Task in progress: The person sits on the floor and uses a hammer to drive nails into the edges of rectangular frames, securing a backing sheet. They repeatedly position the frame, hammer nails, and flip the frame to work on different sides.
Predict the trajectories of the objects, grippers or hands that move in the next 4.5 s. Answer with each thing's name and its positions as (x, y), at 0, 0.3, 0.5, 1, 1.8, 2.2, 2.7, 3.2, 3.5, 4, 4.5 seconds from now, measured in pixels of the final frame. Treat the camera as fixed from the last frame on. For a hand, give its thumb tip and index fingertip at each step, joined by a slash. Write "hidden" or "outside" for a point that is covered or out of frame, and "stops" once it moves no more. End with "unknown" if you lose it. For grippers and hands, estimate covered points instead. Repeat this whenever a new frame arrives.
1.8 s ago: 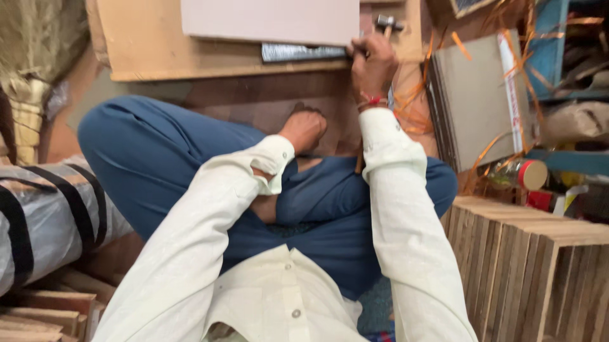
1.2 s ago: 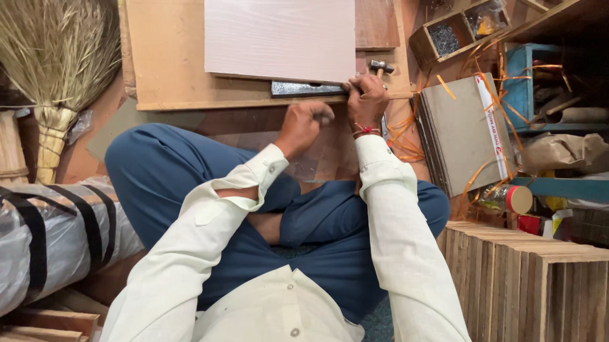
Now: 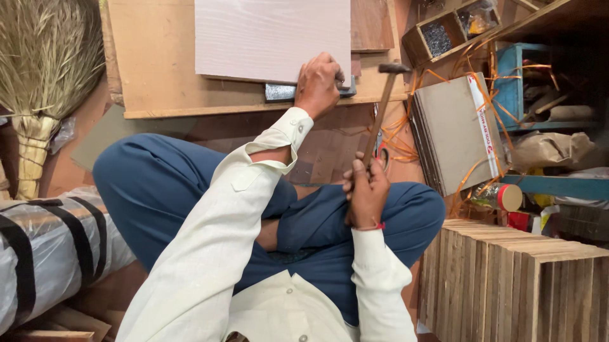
wooden-handled hammer: (378, 122) (363, 124) (360, 127) (383, 111) (349, 126) (368, 114) (359, 124) stops
frame with pale wood-grain backing sheet: (272, 36) (272, 39) (271, 36) (271, 36) (267, 28) (270, 33) (278, 64) (278, 64) (278, 64) (278, 64) (269, 44)
left hand: (334, 80)/(338, 82) (334, 79)/(340, 81) (333, 79)/(340, 81) (325, 73)/(331, 73) (330, 76)/(333, 73) (331, 73)/(333, 71) (319, 110)/(330, 105) (316, 156)/(317, 157) (321, 155)/(320, 154) (297, 101)/(310, 102) (288, 68)/(291, 71)
right hand: (357, 162)/(356, 155) (355, 167)/(362, 156) (357, 168)/(364, 157) (365, 168)/(375, 153) (361, 162)/(370, 153) (361, 160)/(371, 150) (356, 163)/(356, 160) (351, 161)/(345, 156) (350, 159)/(345, 156) (352, 154)/(351, 151) (356, 156)/(357, 152)

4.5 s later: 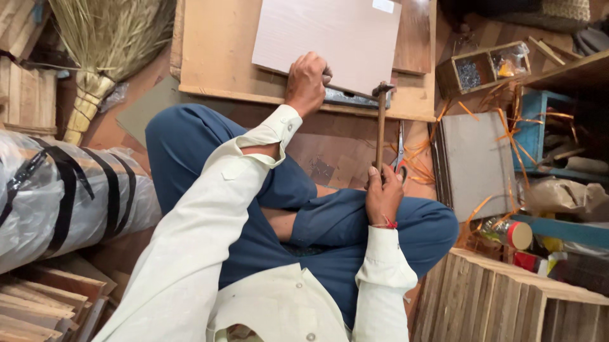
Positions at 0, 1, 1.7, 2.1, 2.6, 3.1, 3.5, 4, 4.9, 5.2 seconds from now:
wooden-handled hammer: (381, 135) (352, 120) (354, 126) (382, 113) (360, 125) (363, 123) (381, 129) (357, 128) stops
frame with pale wood-grain backing sheet: (328, 38) (328, 38) (329, 39) (335, 41) (335, 39) (336, 47) (350, 46) (366, 67) (364, 56) (364, 56)
left hand: (324, 75)/(326, 78) (324, 79)/(328, 80) (296, 62)/(254, 37) (307, 74)/(274, 57) (307, 74)/(274, 57) (309, 74)/(278, 56) (303, 72)/(296, 65) (314, 78)/(307, 67) (331, 171)/(330, 166) (325, 119)/(333, 118)
right hand: (373, 168)/(375, 165) (352, 161)/(357, 151) (352, 161)/(351, 161) (366, 163)/(371, 155) (363, 162)/(371, 151) (365, 163)/(376, 157) (372, 165)/(370, 167) (356, 165)/(356, 162) (354, 161)/(352, 162) (352, 162)/(354, 156)

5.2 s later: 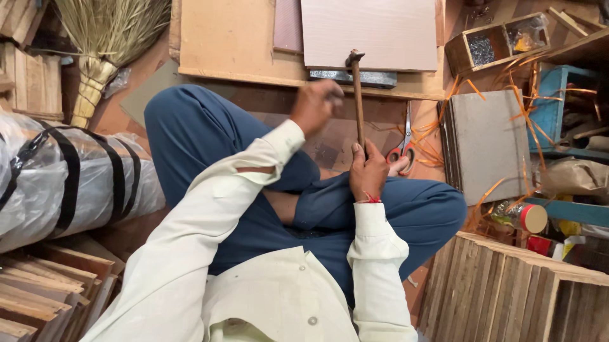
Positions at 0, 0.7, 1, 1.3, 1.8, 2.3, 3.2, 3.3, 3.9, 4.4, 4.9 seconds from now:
wooden-handled hammer: (359, 106) (357, 105) (350, 102) (342, 100) (348, 106) (372, 79) (382, 89) (339, 106) (332, 145) (315, 173) (315, 173)
frame with pale wood-grain backing sheet: (369, 30) (369, 30) (369, 28) (371, 28) (372, 24) (375, 26) (376, 29) (375, 17) (368, 14) (363, 24) (368, 66)
left hand: (329, 101)/(338, 99) (314, 62)/(318, 61) (316, 64)/(321, 64) (315, 62)/(321, 62) (316, 57)/(306, 45) (324, 55)/(316, 50) (327, 55)/(316, 48) (328, 54)/(318, 48) (324, 55)/(317, 50) (331, 65)/(329, 65) (313, 24)/(307, 15)
right hand: (357, 144)/(360, 138) (355, 145)/(357, 139) (353, 148)/(358, 136) (351, 148)/(355, 135) (353, 147)/(353, 145) (365, 142)/(367, 137) (365, 146)/(369, 140) (359, 148)/(362, 142) (336, 178)/(334, 179) (345, 138)/(341, 133) (397, 131)/(389, 123)

